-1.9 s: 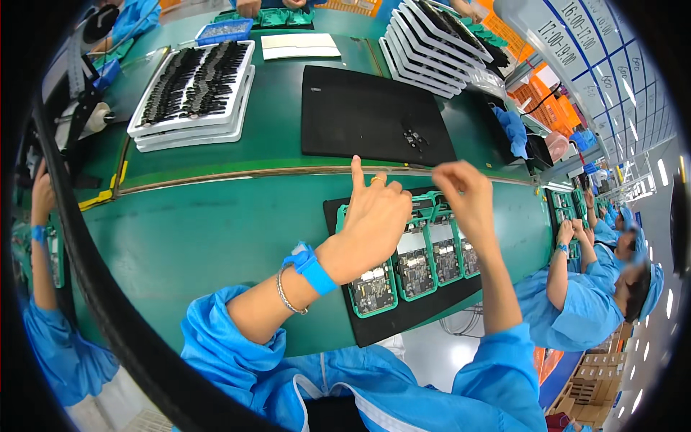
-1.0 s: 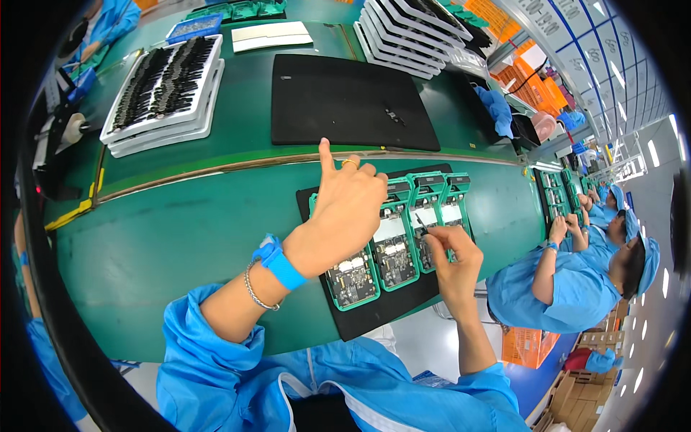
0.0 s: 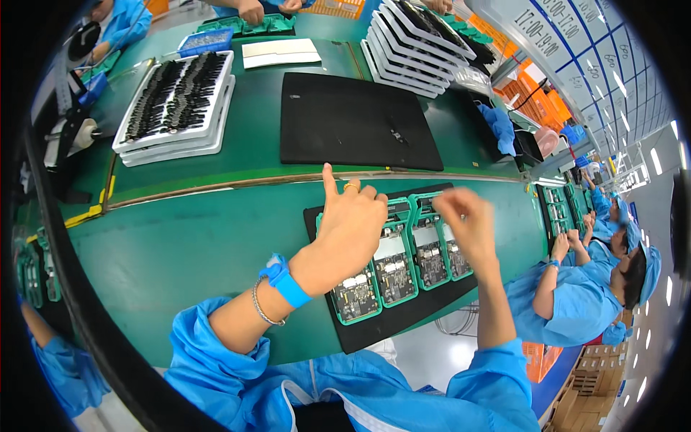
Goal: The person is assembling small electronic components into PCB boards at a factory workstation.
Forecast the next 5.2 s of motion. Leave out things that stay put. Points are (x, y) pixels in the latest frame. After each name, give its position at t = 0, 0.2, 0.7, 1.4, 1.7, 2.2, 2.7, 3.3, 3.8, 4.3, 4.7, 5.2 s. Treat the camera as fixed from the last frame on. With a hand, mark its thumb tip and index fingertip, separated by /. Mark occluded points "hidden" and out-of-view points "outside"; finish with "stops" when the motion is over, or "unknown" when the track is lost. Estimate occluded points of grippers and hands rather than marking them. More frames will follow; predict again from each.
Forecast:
black foam mat: (354, 121) (354, 121) (354, 121) (354, 121) (354, 121) (354, 121) (354, 121) (354, 121) (354, 121) (354, 121) (357, 117) (368, 105)
mat with four green PCB housings: (397, 257) (397, 257) (397, 257) (397, 257) (397, 257) (403, 258) (413, 259) (525, 242) (526, 227) stops
small black flex cable: (397, 136) (403, 137) (444, 179) (453, 250) (451, 252) hidden hidden hidden hidden hidden hidden hidden
left hand: (375, 217)/(371, 210) (376, 217)/(372, 211) (392, 220)/(386, 200) (410, 206)/(417, 198) (409, 208)/(420, 192) (335, 236)/(345, 219) (273, 232)/(272, 220) (296, 239)/(295, 225) (287, 275)/(276, 257) (135, 175)/(154, 172) (147, 128)/(166, 131) (137, 132)/(150, 137)
right hand: (437, 204)/(437, 202) (416, 143)/(420, 142) (444, 181)/(450, 182) (451, 254)/(454, 250) (450, 256)/(450, 252) (478, 224)/(477, 222) (484, 239)/(480, 238) (528, 280)/(526, 279) (527, 266)/(532, 262) (417, 189)/(428, 162) (377, 169)/(382, 126) (406, 143)/(391, 108)

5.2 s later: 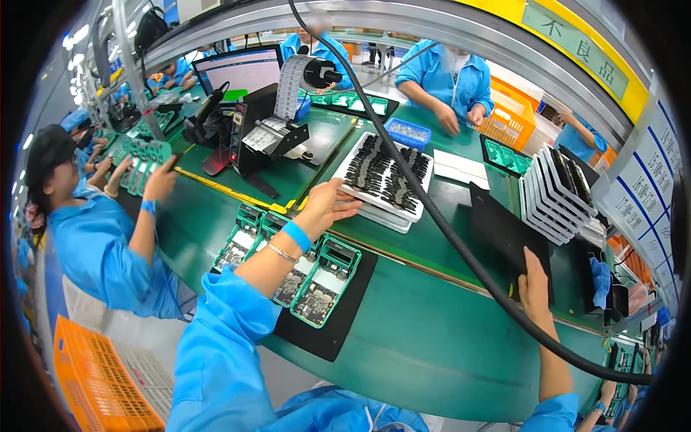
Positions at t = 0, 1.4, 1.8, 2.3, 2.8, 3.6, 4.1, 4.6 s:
black foam mat: (510, 240) (438, 147) (420, 192) (462, 209) (494, 263) (582, 367) (526, 307) (500, 255)
white plastic tray: (385, 175) (391, 182) (369, 189) (430, 226) (460, 277) (569, 345) (549, 305) (507, 254)
left hand: (340, 178)/(345, 187) (374, 204)/(381, 193) (383, 199)/(386, 196) (431, 264)/(430, 217) (449, 297)/(467, 280) (534, 419)/(552, 334) (534, 358)/(561, 305) (499, 292)/(515, 264)
right hand: (525, 278)/(525, 248) (428, 166)/(433, 141) (371, 197)/(385, 181) (430, 210)/(455, 185) (465, 276)/(494, 243) (559, 357)/(555, 325) (547, 310)/(542, 289) (506, 298)/(505, 297)

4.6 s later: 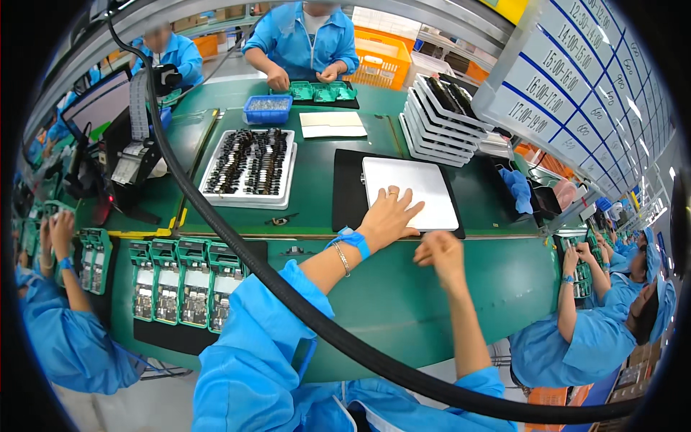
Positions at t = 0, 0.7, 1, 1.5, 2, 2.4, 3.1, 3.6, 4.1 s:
white plastic tray: (409, 193) (426, 174) (507, 294) (513, 428) outside outside hidden hidden hidden
mat with four green PCB housings: (192, 287) (192, 287) (192, 287) (192, 287) (192, 287) (192, 287) (192, 287) (215, 292) (297, 312)
left hand: (414, 233)/(421, 200) (287, 276)/(287, 259) (289, 251)/(294, 243) (312, 195)/(322, 168) (307, 211)/(318, 174) (293, 217)/(304, 181) (149, 269)/(121, 238) (163, 291)/(145, 277) (229, 330)/(214, 305)
right hand: (422, 236)/(422, 236) (476, 193)/(468, 193) (539, 298)/(525, 295) outside outside outside (482, 374)/(475, 377) (299, 332)/(299, 297) (396, 327)/(398, 305)

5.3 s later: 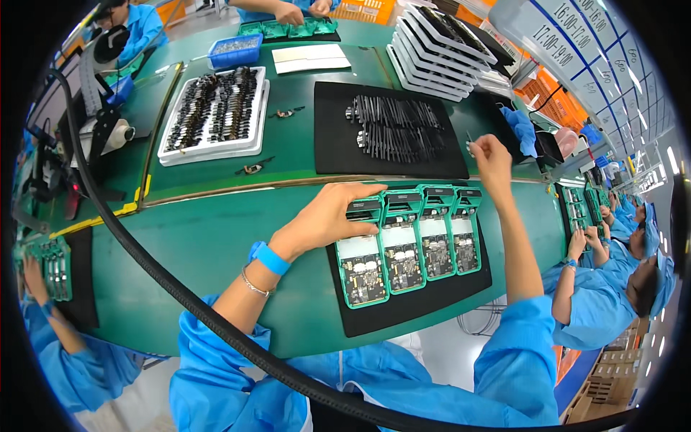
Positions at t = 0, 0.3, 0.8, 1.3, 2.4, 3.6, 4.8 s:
small black flex cable: (471, 146) (402, 247) (360, 277) (356, 279) hidden hidden hidden
small black flex cable: hidden hidden hidden hidden (447, 205) (395, 266) hidden
left hand: (373, 237)/(383, 184) (386, 236)/(386, 191) (379, 219)/(370, 205) (378, 220)/(373, 204) (402, 215)/(396, 200) (401, 214)/(391, 203) (384, 215)/(383, 204)
right hand: (468, 143)/(473, 148) (414, 261)/(417, 252) (365, 284)/(364, 279) (359, 283)/(364, 278) (456, 212)/(456, 202) (403, 275)/(402, 266) (473, 159)/(474, 159)

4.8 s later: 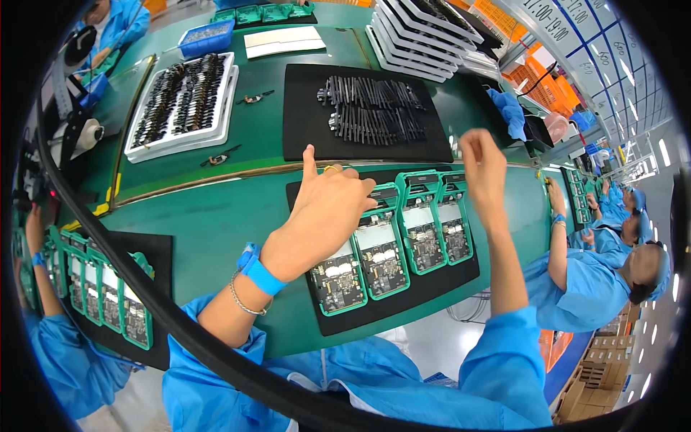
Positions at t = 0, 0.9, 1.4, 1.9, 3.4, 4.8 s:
mat with four green PCB housings: (389, 243) (389, 243) (389, 243) (389, 243) (400, 242) (560, 248)
mat with four green PCB housings: (108, 294) (108, 294) (108, 294) (108, 294) (108, 294) (171, 285)
small black flex cable: (455, 144) (412, 236) hidden hidden hidden hidden
small black flex cable: hidden hidden (429, 131) (459, 196) hidden hidden
left hand: (365, 204)/(364, 192) (413, 188)/(411, 178) (410, 193)/(408, 183) (407, 187)/(406, 182) (143, 302)/(129, 269) (112, 273)/(98, 267)
right hand: (464, 143)/(465, 144) (420, 243)/(421, 237) (427, 123)/(427, 126) (468, 204)/(469, 199) (469, 216)/(470, 221) (474, 307)/(465, 301)

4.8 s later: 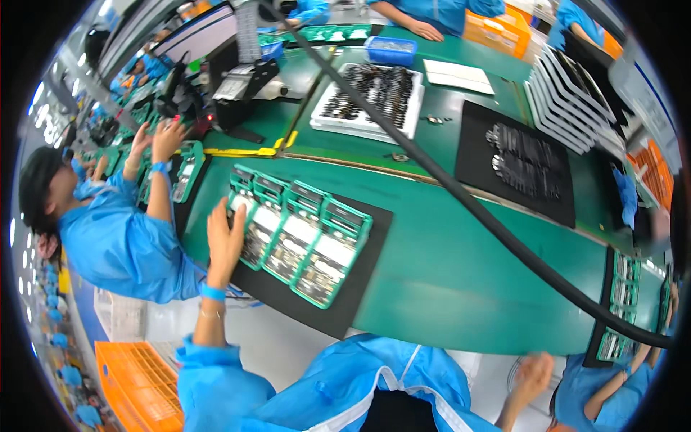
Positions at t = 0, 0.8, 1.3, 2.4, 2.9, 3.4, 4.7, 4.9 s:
mat with four green PCB housings: (300, 242) (509, 280) stops
small black flex cable: (397, 157) (401, 154) (458, 221) (462, 278) (460, 282) hidden hidden hidden
small black flex cable: hidden hidden hidden hidden hidden (500, 166) (490, 280) (490, 287)
left hand: (242, 209)/(225, 199) (402, 178)/(401, 154) (451, 232)/(453, 220) (486, 241)/(486, 223) (488, 241)/(488, 223) (488, 242)/(489, 227) (503, 241)/(503, 230) (505, 240)/(504, 230)
right hand: (541, 362)/(536, 355) (580, 292)/(582, 281) (479, 283)/(490, 261) (460, 291)/(466, 290) (455, 295)/(465, 293) (504, 170)/(511, 170) (493, 294)/(496, 289) (493, 297)/(497, 291)

